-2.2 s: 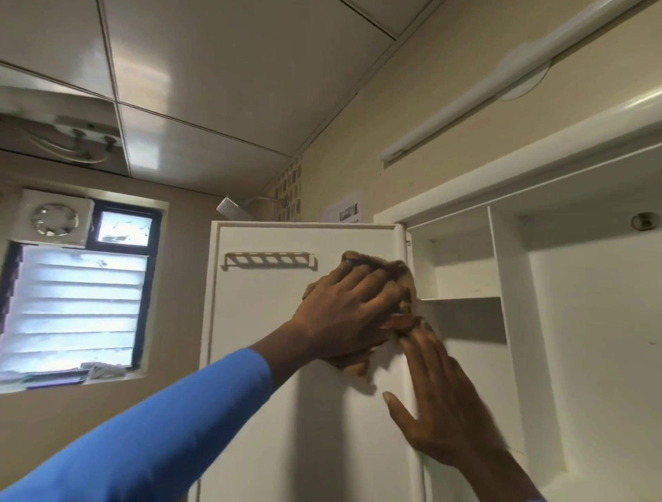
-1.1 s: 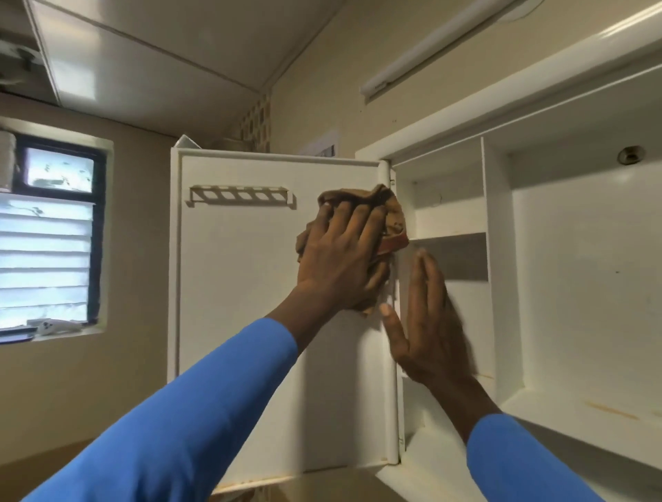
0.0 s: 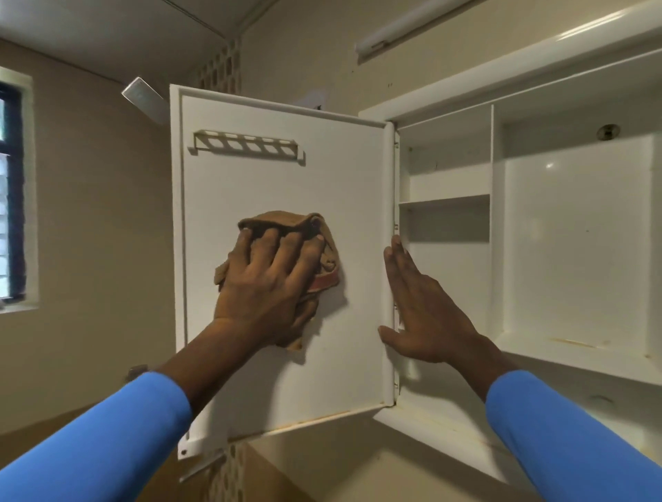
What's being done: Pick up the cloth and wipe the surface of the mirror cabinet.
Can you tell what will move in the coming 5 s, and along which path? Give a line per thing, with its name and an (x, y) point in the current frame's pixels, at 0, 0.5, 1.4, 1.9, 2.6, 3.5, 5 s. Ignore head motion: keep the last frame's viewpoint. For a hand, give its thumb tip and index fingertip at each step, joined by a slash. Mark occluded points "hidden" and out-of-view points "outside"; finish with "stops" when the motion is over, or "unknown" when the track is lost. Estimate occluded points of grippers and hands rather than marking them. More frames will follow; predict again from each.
brown cloth with red trim: (288, 267) (359, 311) (271, 366) (375, 384) (391, 419) (204, 450) (387, 451)
left hand: (307, 291)/(306, 238) (376, 337)/(380, 300) (297, 398)/(291, 346) (385, 422)/(396, 381) (396, 446)/(404, 396) (245, 469)/(257, 425) (402, 447)/(395, 409)
right hand: (378, 325)/(391, 247) (404, 301)/(394, 246) (390, 312)/(394, 248) (388, 311)/(396, 247) (378, 318)/(394, 248) (384, 336)/(392, 259) (380, 339)/(393, 259)

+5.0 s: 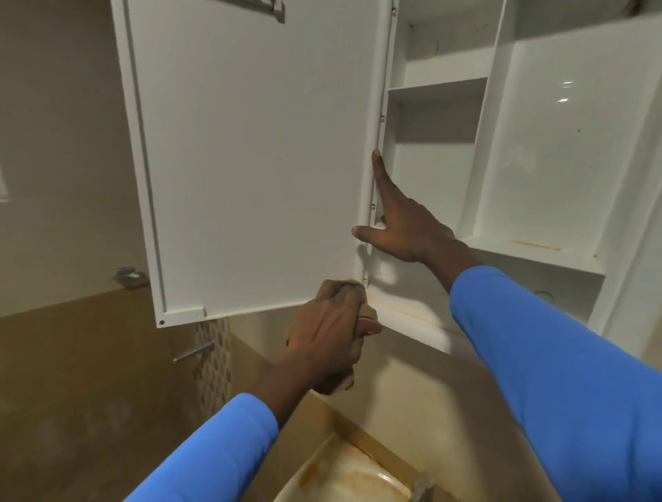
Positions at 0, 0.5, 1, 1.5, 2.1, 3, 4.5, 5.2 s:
brown cloth with red trim: (350, 329) (374, 320) (374, 343) (379, 349) (486, 397) (593, 455) (569, 424) outside
left hand: (364, 326)/(361, 297) (371, 289)/(369, 269) (399, 320)/(390, 298) (393, 345)/(401, 306) (508, 402)/(504, 353) (601, 434)/(638, 403) (588, 493)/(567, 394) outside
right hand: (353, 233)/(374, 151) (364, 213)/(374, 160) (582, 224)/(584, 190) (569, 229)/(580, 212) (571, 228)/(580, 221) (568, 227)/(586, 233) (610, 223)/outside outside

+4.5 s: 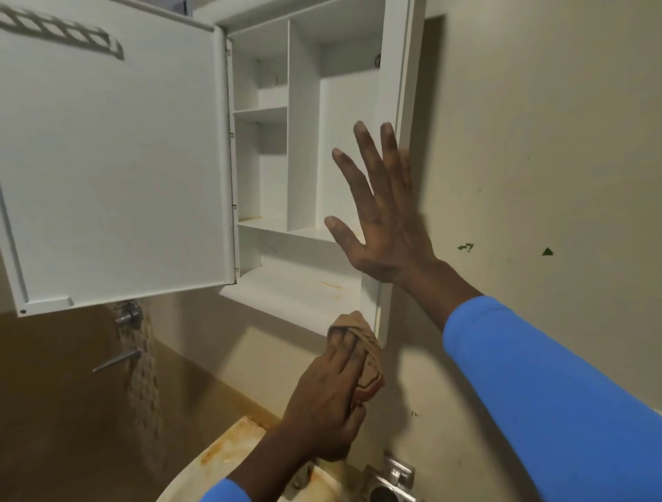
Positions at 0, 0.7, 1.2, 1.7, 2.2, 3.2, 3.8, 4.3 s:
brown cloth with red trim: (357, 360) (393, 86) (308, 42) (273, 63) (287, 65) (293, 108) (236, 128) (211, 123)
left hand: (362, 406)/(360, 339) (449, 37)/outside (319, 56)/outside (259, 50)/(249, 31) (259, 32)/(273, 45) (294, 91)/(289, 96) (236, 94)/(250, 88) (243, 100)/(243, 102)
right hand: (333, 209)/(348, 146) outside outside (356, 32)/outside (358, 29)/outside (367, 51)/outside (379, 53)/outside (381, 52)/outside

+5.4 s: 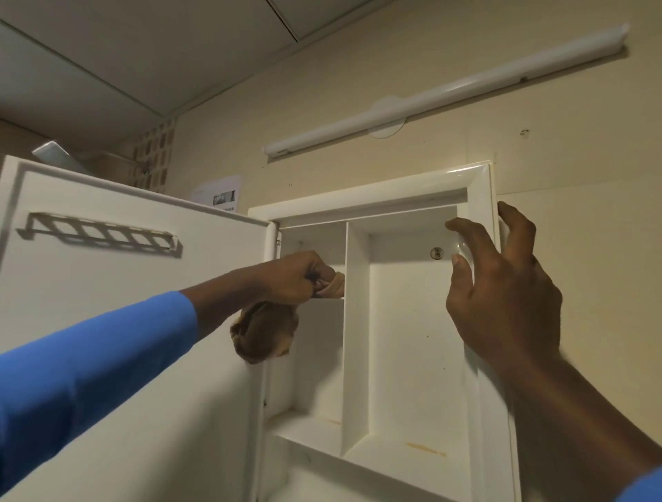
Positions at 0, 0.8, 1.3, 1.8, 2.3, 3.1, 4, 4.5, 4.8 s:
brown cloth with red trim: (271, 321) (316, 315) (289, 327) (310, 322) (414, 285) (432, 307) (394, 348) (430, 391) (419, 426)
left hand: (301, 287)/(310, 290) (333, 266)/(356, 254) (322, 291)/(331, 293) (305, 237)/(307, 256) (415, 245)/(409, 246) (465, 284)/(465, 249) (414, 361)/(405, 323) (438, 439)/(462, 426) (454, 463)/(445, 477)
right hand: (464, 260)/(460, 226) (463, 263)/(457, 230) (464, 261)/(458, 228) (464, 259)/(458, 229) (458, 259)/(453, 234) (478, 250)/(449, 236) (478, 253)/(457, 236) stops

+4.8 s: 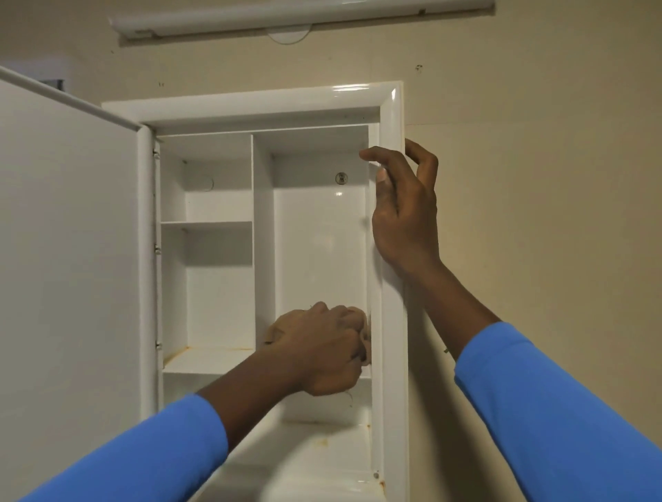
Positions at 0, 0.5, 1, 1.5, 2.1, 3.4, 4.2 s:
brown cloth with red trim: (326, 333) (308, 336) (328, 302) (319, 345) (319, 351) (278, 182) (273, 320)
left hand: (356, 354)/(347, 367) (332, 345)/(308, 347) (338, 301)/(341, 297) (326, 365)/(345, 375) (310, 363)/(331, 364) (262, 224)/(265, 207) (256, 360)/(244, 364)
right hand: (387, 169)/(368, 155) (382, 174)/(363, 160) (384, 176)/(363, 162) (382, 195)/(363, 171) (386, 200)/(367, 174) (379, 201)/(366, 181) (386, 200)/(370, 177)

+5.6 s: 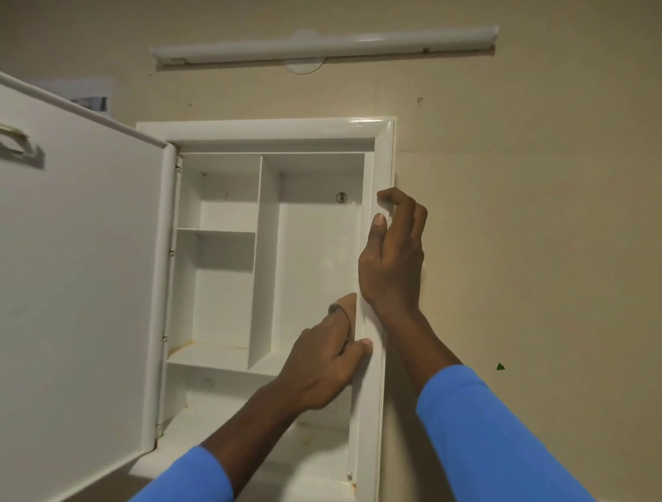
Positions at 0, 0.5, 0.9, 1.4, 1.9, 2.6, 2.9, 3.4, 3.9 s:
brown cloth with red trim: (343, 315) (209, 298) (217, 276) (208, 279) (202, 322) (189, 371) (191, 379) (183, 402) (171, 395)
left hand: (370, 338)/(371, 325) (201, 283)/(212, 267) (251, 275)/(229, 277) (242, 273)/(222, 269) (201, 282)/(199, 261) (239, 336)/(209, 345) (233, 346)/(238, 364) (192, 379)/(207, 389) (208, 359)/(202, 357)
right hand: (384, 218)/(382, 197) (362, 250)/(335, 226) (359, 256)/(347, 254) (360, 253)/(352, 257) (359, 250)/(355, 258) (352, 267)/(350, 273) (356, 268)/(349, 273) (362, 273)/(352, 277) (359, 283)/(353, 286)

